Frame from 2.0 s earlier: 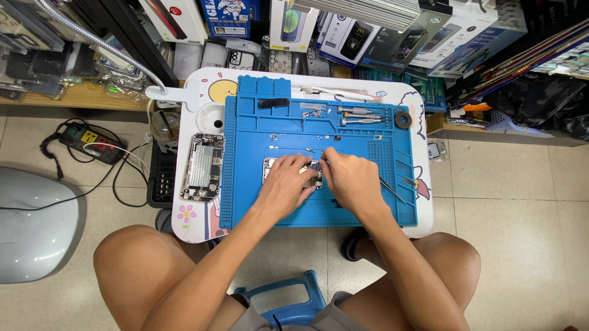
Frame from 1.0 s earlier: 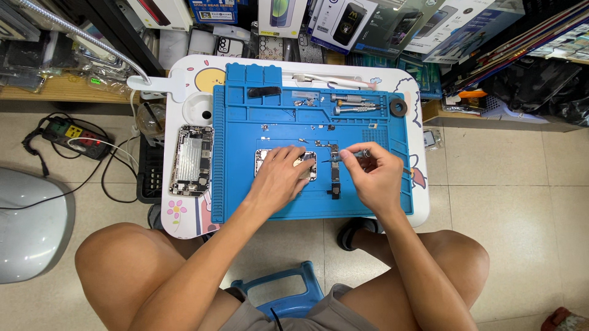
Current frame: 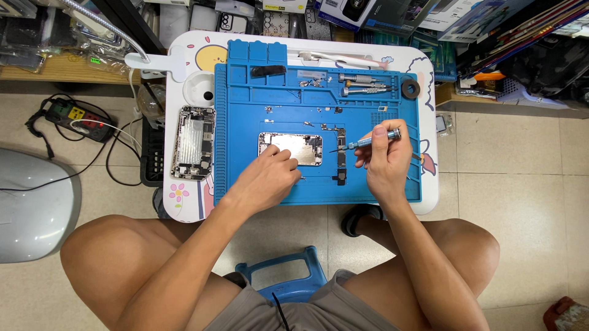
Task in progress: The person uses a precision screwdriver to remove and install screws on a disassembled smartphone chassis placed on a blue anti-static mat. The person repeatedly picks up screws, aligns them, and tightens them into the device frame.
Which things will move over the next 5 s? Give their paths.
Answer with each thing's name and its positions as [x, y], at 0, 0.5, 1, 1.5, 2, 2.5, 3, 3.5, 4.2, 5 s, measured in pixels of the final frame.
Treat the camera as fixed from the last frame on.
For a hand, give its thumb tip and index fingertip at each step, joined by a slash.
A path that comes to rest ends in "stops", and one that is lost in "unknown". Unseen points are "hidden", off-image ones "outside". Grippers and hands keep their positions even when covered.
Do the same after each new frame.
blue and silver precision screwdriver: [366, 142] [365, 141] [364, 141] [363, 139] [360, 130] [357, 137] [352, 140] stops
tiny silver screw: hidden hidden hidden hidden [314, 152] [311, 138] [308, 139] [307, 140] [306, 141] [310, 144]
left hand: [289, 180]/[290, 179] [291, 179]/[292, 179] [295, 176]/[293, 179] [293, 178]/[291, 179] [311, 152]/[315, 157] [305, 142]/[313, 146] [303, 141]/[311, 144] [303, 141]/[310, 143] [303, 142]/[311, 144] [307, 145]/[316, 147]
right hand: [383, 126]/[373, 133] [378, 127]/[372, 134] [376, 128]/[370, 133] [379, 128]/[371, 130] [383, 124]/[358, 123] [352, 140]/[347, 133] [349, 141]/[344, 134] [348, 142]/[343, 136] stops

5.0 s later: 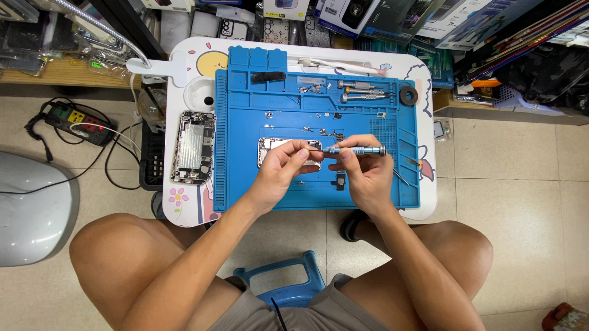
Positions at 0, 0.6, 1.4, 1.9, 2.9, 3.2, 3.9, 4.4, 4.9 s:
blue and silver precision screwdriver: [351, 150] [359, 145] [346, 154] [343, 155] [340, 156] [340, 156] [340, 156] [339, 156] [336, 153]
tiny silver screw: [309, 150] [322, 146] hidden hidden hidden hidden hidden hidden hidden
left hand: [306, 151]/[315, 153] [309, 151]/[316, 145] [308, 166]/[310, 159] stops
right hand: [343, 150]/[341, 146] [353, 141]/[344, 140] [334, 156]/[339, 153] [333, 156]/[336, 155] [333, 157]/[335, 155] [333, 156]/[335, 155] [332, 156]/[335, 155] [332, 155]/[333, 155] [327, 152]/[333, 151]

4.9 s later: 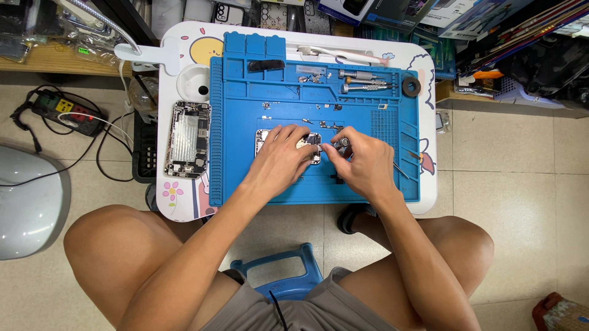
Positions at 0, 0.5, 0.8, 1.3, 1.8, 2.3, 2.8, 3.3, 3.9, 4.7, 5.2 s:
right hand: [327, 144]/[334, 143] [322, 145]/[326, 141] [323, 143]/[327, 145] [321, 142]/[323, 140] [324, 138]/[326, 138] [325, 137]/[328, 139] [328, 134]/[325, 130] stops

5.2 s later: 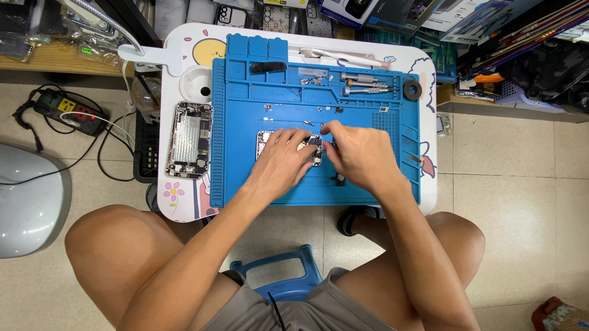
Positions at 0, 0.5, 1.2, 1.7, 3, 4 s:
blue and silver precision screwdriver: [332, 144] [332, 143] [332, 145] hidden hidden [373, 149]
right hand: [328, 140]/[327, 133] [332, 142]/[333, 140] [331, 145]/[334, 144] [332, 147]/[336, 147] [331, 147]/[343, 151] [361, 142]/[361, 143]

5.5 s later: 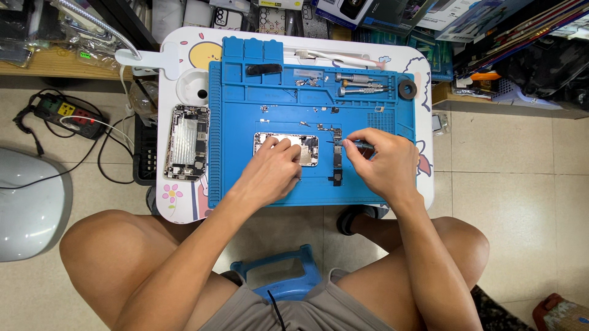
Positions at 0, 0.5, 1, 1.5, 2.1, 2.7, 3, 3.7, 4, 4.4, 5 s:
blue and silver precision screwdriver: [359, 144] [358, 146] [357, 145] [406, 126] [391, 126] [337, 147] [330, 147] [334, 146] [328, 145] [324, 143] [323, 143]
left hand: [295, 179]/[293, 178] [294, 173]/[295, 170] [295, 170]/[296, 170] [299, 173]/[299, 175] [306, 161]/[315, 159] [312, 142]/[313, 126] [314, 146]/[314, 130] [303, 151]/[308, 143] [298, 161]/[304, 152] stops
right hand: [347, 139]/[346, 139] [344, 140]/[345, 139] [344, 139]/[344, 139] [398, 115]/[396, 118] [382, 120]/[382, 122] [321, 152]/[322, 138] [315, 150]/[317, 141] [320, 152]/[324, 143] [317, 155]/[325, 152] [314, 152]/[325, 152] [314, 153]/[321, 147]

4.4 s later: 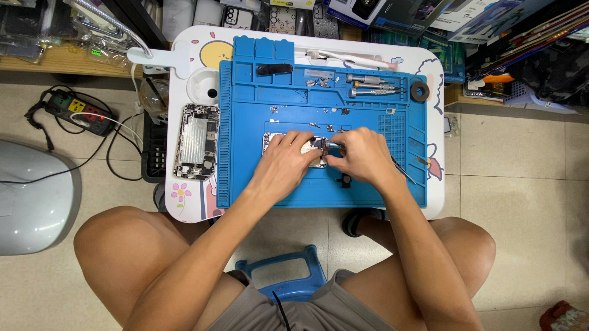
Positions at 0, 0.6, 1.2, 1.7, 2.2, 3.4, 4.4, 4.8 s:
blue and silver precision screwdriver: [334, 145] [333, 145] [346, 124] [344, 133] [342, 135] [344, 134] [365, 134] [366, 135]
left hand: [308, 160]/[317, 155] [305, 163]/[317, 156] [305, 165]/[318, 156] [306, 166]/[317, 156] [306, 166]/[318, 155] [306, 164]/[319, 156] [309, 175]/[308, 174] [308, 179]/[306, 178]
right hand: [324, 154]/[335, 154] [324, 155]/[331, 149] [343, 123]/[345, 136] [339, 125]/[337, 136] [336, 126]/[334, 137] [339, 127]/[336, 137] [359, 122]/[355, 135] [361, 123]/[357, 134]

